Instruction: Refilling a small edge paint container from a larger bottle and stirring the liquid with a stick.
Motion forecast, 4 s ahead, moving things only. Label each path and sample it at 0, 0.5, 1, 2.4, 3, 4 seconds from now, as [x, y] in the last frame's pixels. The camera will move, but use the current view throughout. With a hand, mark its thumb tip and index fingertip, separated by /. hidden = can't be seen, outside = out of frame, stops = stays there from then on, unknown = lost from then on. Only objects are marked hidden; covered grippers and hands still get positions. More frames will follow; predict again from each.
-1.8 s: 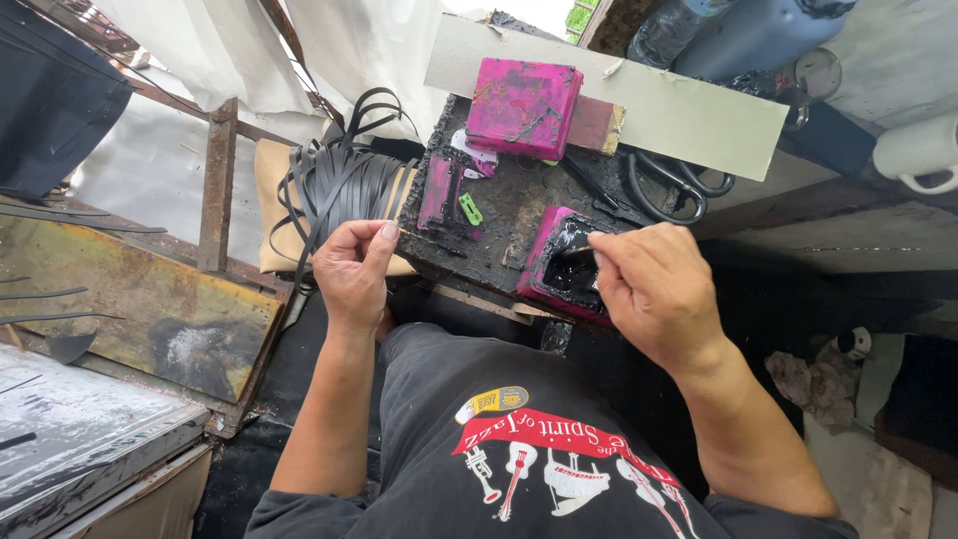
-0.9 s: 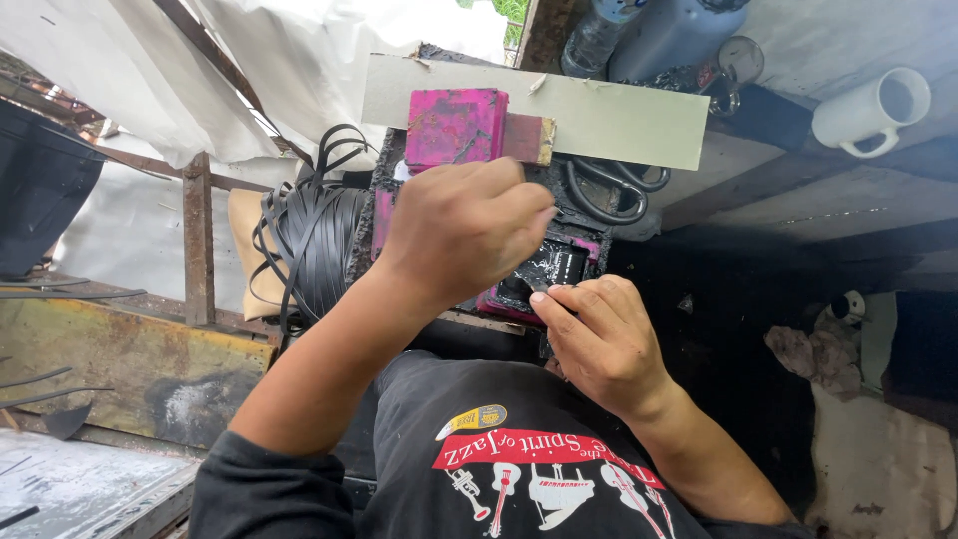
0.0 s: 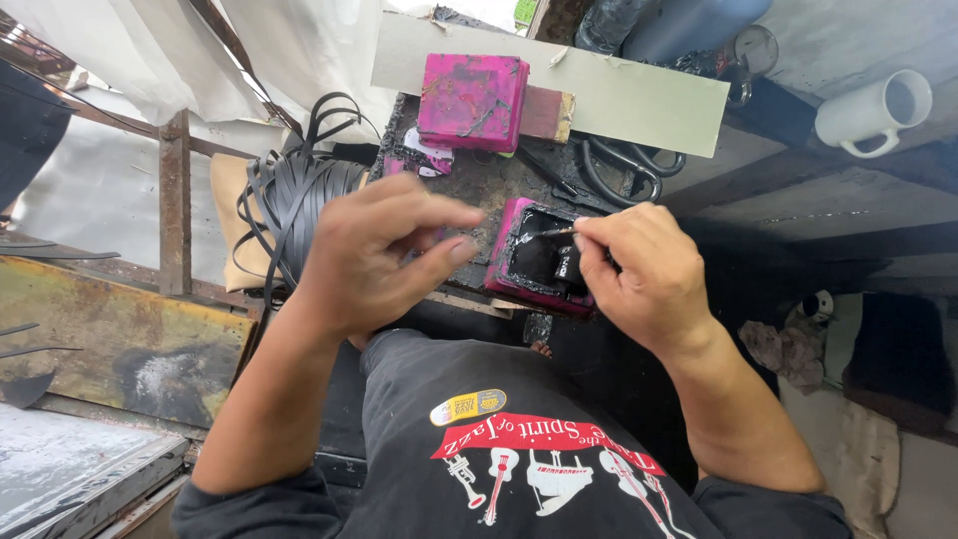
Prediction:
flat paint-coated stirring stick: [548, 234] [550, 247] [532, 277] [539, 225] [537, 227] [577, 258]
left hand: [472, 242]/[476, 219] [405, 355]/[399, 346] [375, 365]/[368, 363] [366, 388]/[361, 390] [364, 389]/[361, 393] [367, 382]/[363, 385]
right hand: [586, 230]/[581, 231] [586, 243]/[575, 249] [563, 270]/[554, 281] [573, 223]/[559, 229] [569, 222]/[560, 230] [613, 265]/[610, 272]

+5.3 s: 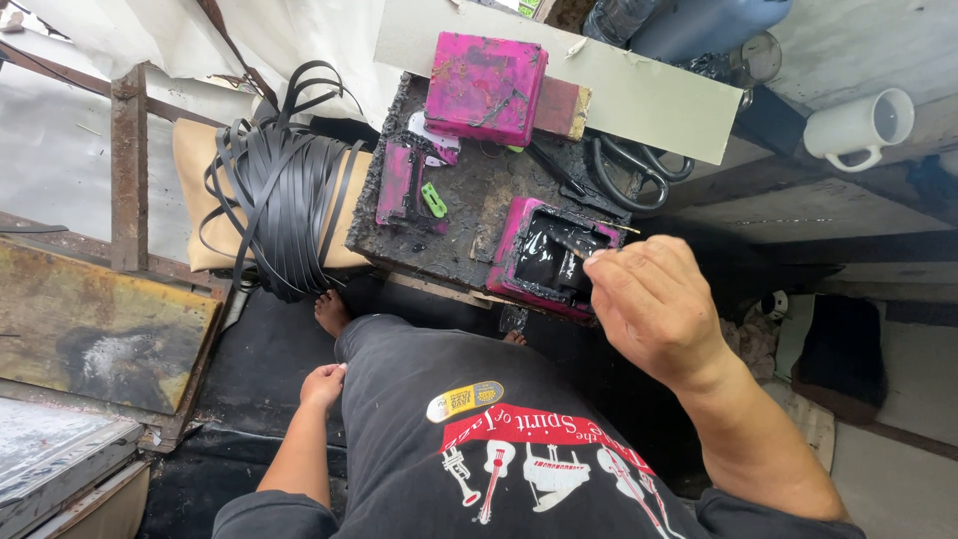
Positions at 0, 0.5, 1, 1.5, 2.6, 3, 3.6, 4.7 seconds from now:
flat paint-coated stirring stick: [576, 252] [580, 250] [548, 277] [562, 269] [566, 228] [544, 224] [547, 251] [577, 247]
right hand: [588, 260]/[587, 271] [611, 257]/[606, 263] [571, 269]/[564, 282] [595, 271]/[591, 282] [607, 226]/[591, 235] [569, 231]/[556, 238] [575, 254]/[564, 258] [607, 246]/[596, 250]

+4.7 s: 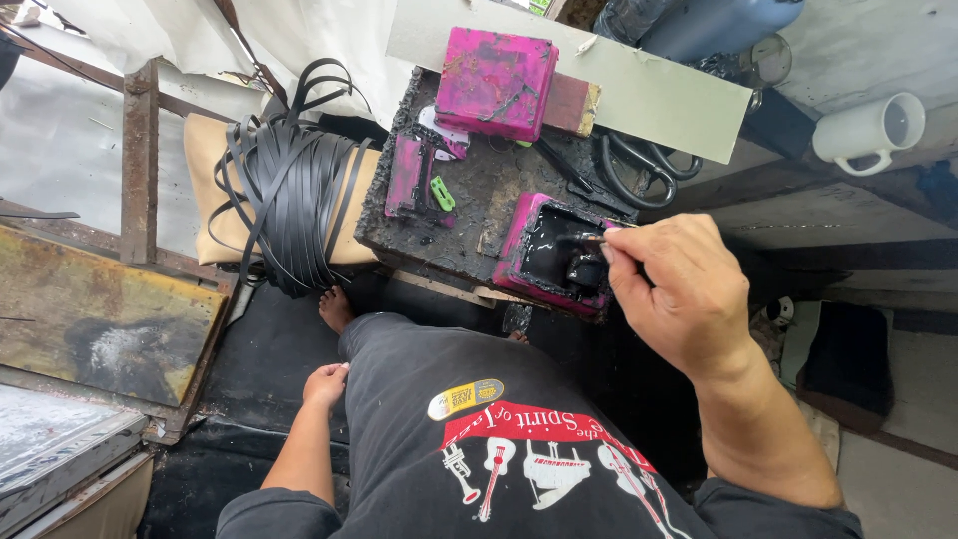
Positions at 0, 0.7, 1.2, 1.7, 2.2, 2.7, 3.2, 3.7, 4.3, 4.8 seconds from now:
flat paint-coated stirring stick: [584, 240] [565, 247] [560, 250] [617, 248] [639, 266] [638, 266] [638, 264] [608, 245] [603, 270] [621, 270]
right hand: [614, 240]/[603, 243] [595, 249]/[587, 254] [592, 248]/[583, 251] [652, 264]/[647, 266] [675, 278]/[668, 287] [674, 275]/[673, 286] [676, 271]/[675, 283] [632, 252]/[630, 268] [636, 275]/[630, 295] [656, 280]/[649, 295]

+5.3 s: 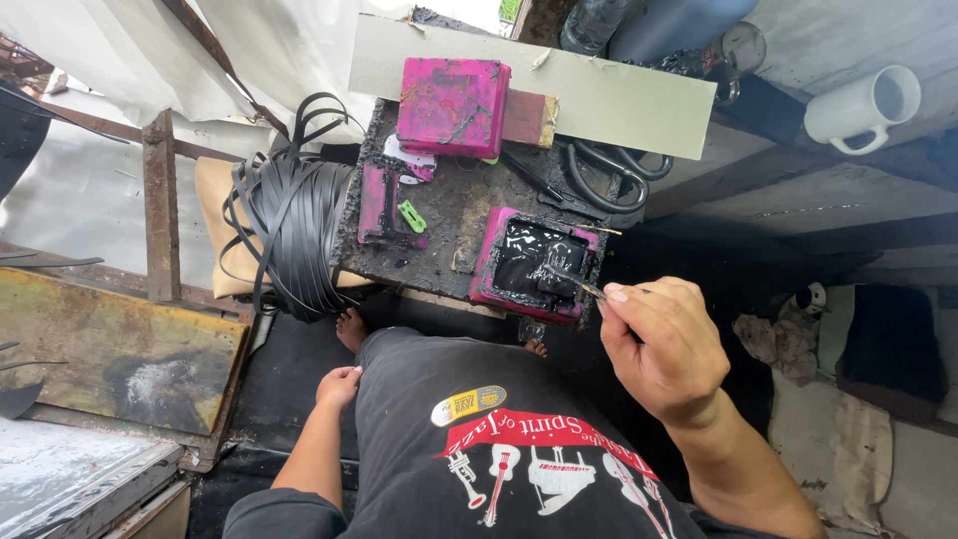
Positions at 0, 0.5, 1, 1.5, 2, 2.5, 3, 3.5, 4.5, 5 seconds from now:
flat paint-coated stirring stick: [575, 280] [527, 313] [536, 333] [528, 291] [516, 330] [618, 269] [575, 213] stops
pink container cover with roller slot: [379, 205] [379, 205] [379, 205] [379, 205] [379, 205] [379, 205] [379, 205] [379, 205] [548, 198] [567, 255]
left hand: [363, 369]/[358, 372] [363, 372]/[358, 375] [359, 370]/[359, 375] [361, 375]/[356, 377] [358, 374]/[358, 379] [358, 376]/[358, 380] [320, 350]/[315, 344] [384, 282]/[351, 159] [545, 206]/[499, 255] [558, 266]/[492, 268]
right hand: [611, 294]/[606, 299] [532, 363]/[520, 357] [551, 371]/[558, 372] [525, 330]/[535, 328] [510, 374]/[525, 374] [648, 307]/[663, 295] [608, 221]/[613, 215] [631, 229]/[647, 206] [552, 252]/[594, 213] [567, 288]/[618, 209]

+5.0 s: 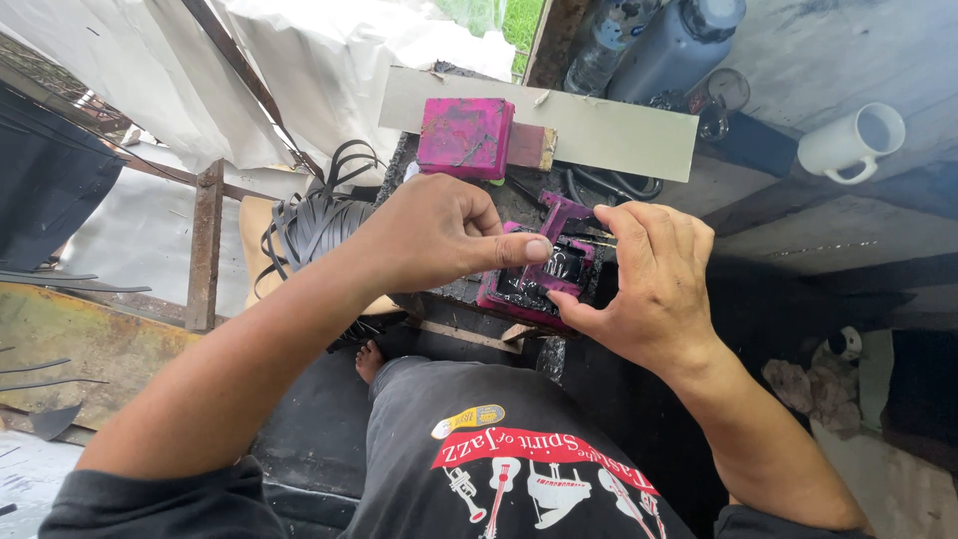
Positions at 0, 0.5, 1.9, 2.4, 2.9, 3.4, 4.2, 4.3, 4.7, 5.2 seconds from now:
pink container cover with roller slot: [557, 247] [551, 269] stops
left hand: [543, 247]/[491, 257] [532, 258]/[526, 264] [494, 282]/[498, 259] [494, 293]/[498, 261] [496, 295]/[502, 264] [496, 296]/[504, 263] [498, 295]/[505, 265] [497, 294]/[506, 265] [495, 298]/[501, 266] [494, 299]/[498, 268]
right hand: [561, 283]/[599, 207] [558, 320]/[578, 238] [577, 326]/[595, 243] [572, 324]/[587, 241] [578, 321]/[588, 243] [575, 320]/[588, 246] [576, 319]/[588, 245] [577, 319]/[588, 246] [575, 316]/[583, 243] [573, 318]/[582, 241]

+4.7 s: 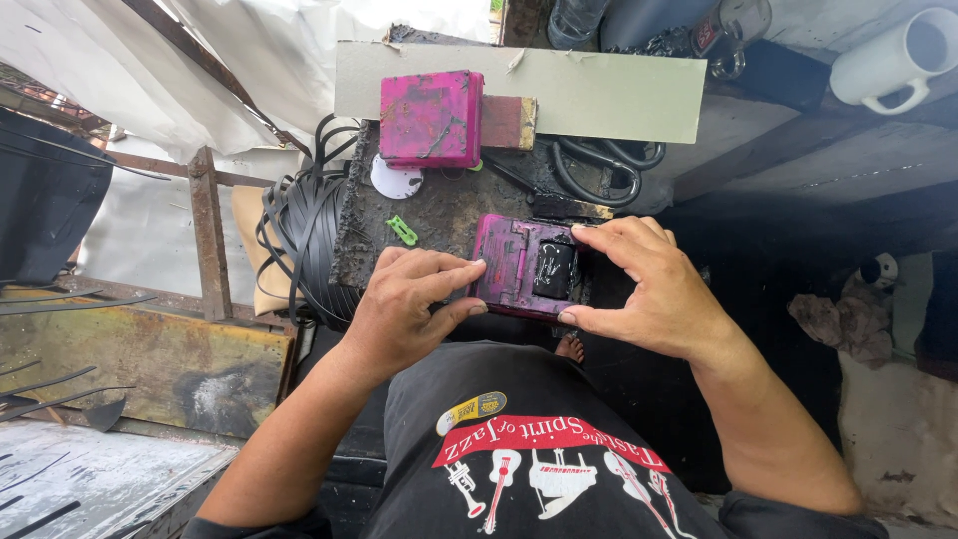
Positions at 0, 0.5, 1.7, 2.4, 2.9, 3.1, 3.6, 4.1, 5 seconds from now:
thin wooden skewer: hidden hidden [601, 277] [588, 277] [595, 280] [587, 284] [591, 182] stops
right hand: [569, 315]/[572, 234] [566, 317]/[571, 230] [655, 281]/[640, 273] [651, 281]/[627, 285] [658, 282]/[634, 286] [646, 283]/[623, 287] [593, 270]/[613, 226] [554, 313]/[600, 218] [556, 310]/[590, 215]

